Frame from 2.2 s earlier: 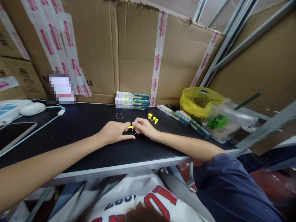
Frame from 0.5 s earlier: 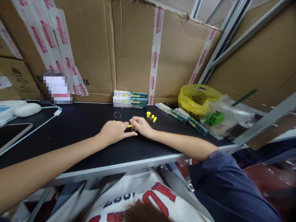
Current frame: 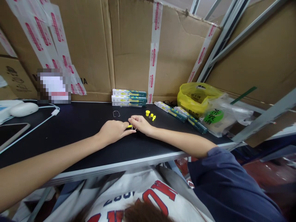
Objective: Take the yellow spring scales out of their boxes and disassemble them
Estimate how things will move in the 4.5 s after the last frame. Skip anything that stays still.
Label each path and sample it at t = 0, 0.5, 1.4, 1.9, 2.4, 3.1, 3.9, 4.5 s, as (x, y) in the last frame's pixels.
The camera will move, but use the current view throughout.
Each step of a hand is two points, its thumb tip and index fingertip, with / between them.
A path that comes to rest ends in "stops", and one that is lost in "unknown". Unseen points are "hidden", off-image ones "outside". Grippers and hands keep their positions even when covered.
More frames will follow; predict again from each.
yellow inner rod of a spring scale: (129, 126) (129, 131) (125, 123) (123, 121) (125, 124) (126, 116) (134, 123) (126, 114)
metal wire handle loop: (133, 127) (132, 123) (116, 113) (116, 113) (116, 113) (116, 113) (116, 113) hidden
small yellow round end cap: hidden hidden hidden hidden (120, 126) (122, 116) (129, 123) (133, 117)
left hand: (134, 130)/(125, 128) (133, 134)/(123, 134) (129, 129)/(123, 130) (128, 128)/(127, 121) (129, 130)/(130, 121) (119, 118)/(121, 116) (127, 124)/(128, 123) (123, 111)/(122, 111)
right hand: (127, 118)/(134, 124) (126, 114)/(132, 119) (120, 105)/(123, 112) (129, 126)/(131, 124) (128, 124)/(131, 125) (132, 116)/(136, 117) (129, 126)/(130, 120) (131, 119)/(133, 116)

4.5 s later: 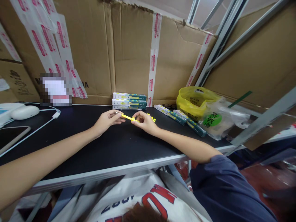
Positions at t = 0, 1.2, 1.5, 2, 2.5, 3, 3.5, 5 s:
yellow inner rod of a spring scale: (127, 117) (123, 121) (126, 121) (128, 111) (130, 112) (130, 112) (130, 112) hidden
small yellow round end cap: (133, 120) (144, 120) stops
long white and green scale box: (129, 96) (129, 96) (129, 96) (129, 96) (129, 96) (128, 95) (126, 93) (134, 112)
left hand: (123, 114)/(122, 114) (122, 112)/(117, 114) (126, 118)/(123, 117) (123, 126)/(123, 120) (119, 120)/(115, 123) (121, 123)/(120, 121) (128, 124)/(129, 117) (117, 115)/(120, 109)
right hand: (131, 123)/(133, 119) (139, 119)/(142, 118) (130, 124)/(131, 124) (133, 111)/(134, 110) (133, 101)/(132, 98) (136, 97)/(133, 94) (138, 95)/(134, 90) (147, 115)/(144, 110)

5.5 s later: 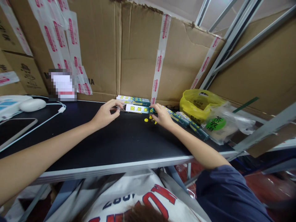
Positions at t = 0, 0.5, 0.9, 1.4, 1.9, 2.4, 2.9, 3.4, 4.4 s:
long white and green scale box: (139, 109) (139, 109) (139, 111) (139, 111) (139, 110) (136, 114) (141, 109) (144, 109) (165, 114)
yellow spring scale with clear tube: hidden hidden hidden hidden hidden hidden (124, 108) (125, 111) (133, 109)
left hand: (120, 111)/(122, 110) (123, 111)/(123, 109) (124, 115)/(125, 107) (124, 115)/(125, 105) (118, 111)/(121, 112) (122, 116)/(120, 116) (118, 107)/(115, 109) (124, 111)/(123, 109) (123, 109)/(121, 108)
right hand: (151, 114)/(149, 109) (151, 115)/(149, 109) (151, 115)/(149, 109) (151, 115)/(148, 109) (151, 114)/(149, 108) (150, 116)/(146, 111) (154, 112)/(151, 106) (157, 110)/(154, 105) (161, 108)/(163, 109)

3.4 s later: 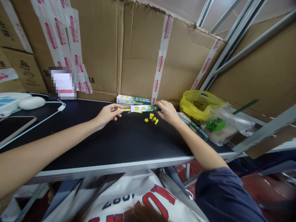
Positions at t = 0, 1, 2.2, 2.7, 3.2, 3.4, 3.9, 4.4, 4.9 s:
long white and green scale box: (144, 109) (166, 114) (171, 116) stops
yellow spring scale with clear tube: (125, 110) (134, 109) (127, 125) (127, 124) (128, 122) (128, 122) (128, 124) stops
small yellow adjusting knob: hidden (152, 109) hidden hidden (140, 122) (139, 121) (139, 123) stops
left hand: (125, 111)/(123, 108) (123, 108)/(122, 107) (136, 137)/(128, 125) (134, 128)/(129, 123) (130, 121)/(126, 123) (129, 120)/(126, 123) (128, 120)/(124, 125) stops
right hand: (158, 111)/(155, 105) (162, 108)/(163, 109) (136, 121)/(143, 133) (139, 117)/(146, 129) (140, 117)/(143, 125) (139, 119)/(143, 124) (138, 126)/(140, 125) (140, 124)/(141, 125) (138, 126)/(140, 126)

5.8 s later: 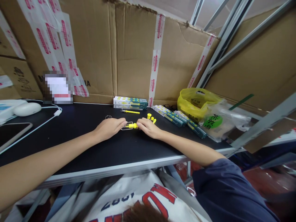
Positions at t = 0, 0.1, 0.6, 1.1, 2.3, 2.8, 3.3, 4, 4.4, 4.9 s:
right hand: (137, 123)/(139, 129) (136, 124)/(138, 129) (136, 127)/(138, 127) (137, 128)/(138, 128) (137, 128)/(138, 126) (137, 121)/(138, 129) (138, 128)/(138, 127) (137, 124)/(138, 130) (136, 128)/(138, 128) (137, 131)/(138, 126)

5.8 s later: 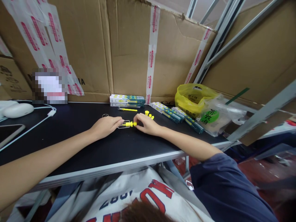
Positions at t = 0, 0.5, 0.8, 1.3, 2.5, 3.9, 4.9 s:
small yellow adjusting knob: (135, 124) (134, 125) (135, 124) (136, 125) (147, 114) (150, 116) hidden
left hand: (123, 121)/(119, 126) (123, 121)/(119, 127) (123, 121)/(118, 127) (124, 121)/(119, 127) (123, 120)/(118, 126) (123, 120)/(119, 125) (125, 122)/(127, 120)
right hand: (136, 126)/(136, 125) (134, 124)/(135, 127) (133, 126)/(135, 125) (134, 128)/(135, 123) (148, 116)/(147, 115) (151, 115)/(150, 113) (134, 123)/(137, 118)

